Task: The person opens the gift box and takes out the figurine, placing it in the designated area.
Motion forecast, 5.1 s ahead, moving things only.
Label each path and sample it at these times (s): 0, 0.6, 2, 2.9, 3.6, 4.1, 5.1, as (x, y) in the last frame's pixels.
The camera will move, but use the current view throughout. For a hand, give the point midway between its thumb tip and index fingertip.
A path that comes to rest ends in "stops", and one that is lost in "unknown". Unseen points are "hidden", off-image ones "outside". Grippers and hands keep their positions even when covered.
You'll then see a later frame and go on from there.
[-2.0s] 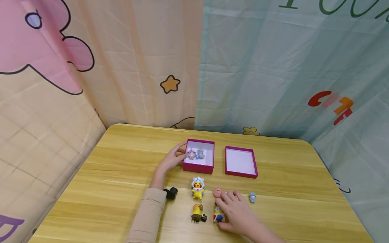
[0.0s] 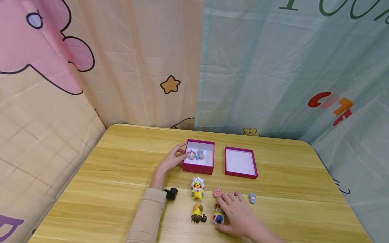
blue-gray unicorn figurine: (201, 155) (201, 155) (201, 155) (201, 155) (199, 155) (199, 154) (208, 146)
right hand: (213, 213) (216, 176) (199, 154) (198, 155) (198, 155) (198, 152) (207, 149)

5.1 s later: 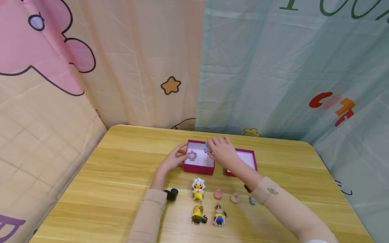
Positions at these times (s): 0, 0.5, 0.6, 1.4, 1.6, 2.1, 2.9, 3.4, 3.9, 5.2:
blue-gray unicorn figurine: (208, 146) (217, 152) (219, 154) (232, 172) (234, 177) (238, 190) (240, 211) (238, 215) stops
right hand: (207, 149) (217, 154) (219, 156) (232, 175) (234, 180) (238, 193) (238, 212) (236, 218) (235, 219) (237, 190)

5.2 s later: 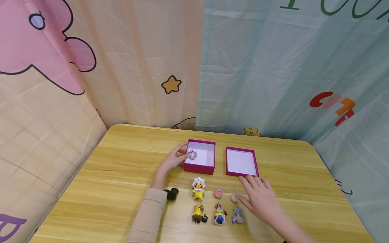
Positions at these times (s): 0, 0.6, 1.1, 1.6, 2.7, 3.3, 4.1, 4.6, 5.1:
pink unicorn figurine: (193, 155) (193, 155) (193, 155) (193, 155) (191, 155) (191, 154) (197, 151) (204, 147) (210, 151)
right hand: (237, 190) (222, 157) (204, 151) (197, 153) (191, 155) (190, 155) (195, 150) (202, 149) (209, 153)

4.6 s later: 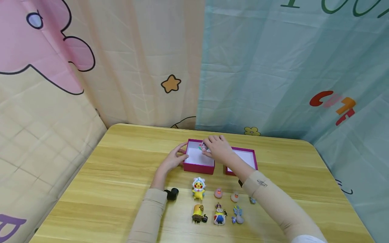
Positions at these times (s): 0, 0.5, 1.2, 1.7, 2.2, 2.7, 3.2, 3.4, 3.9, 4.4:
pink unicorn figurine: (204, 147) (210, 151) (223, 162) (231, 174) (239, 188) (246, 200) (253, 209) (254, 213) (257, 217) (257, 218)
right hand: (202, 148) (208, 153) (222, 162) (231, 176) (239, 189) (247, 202) (252, 210) (253, 213) (256, 220) (255, 221)

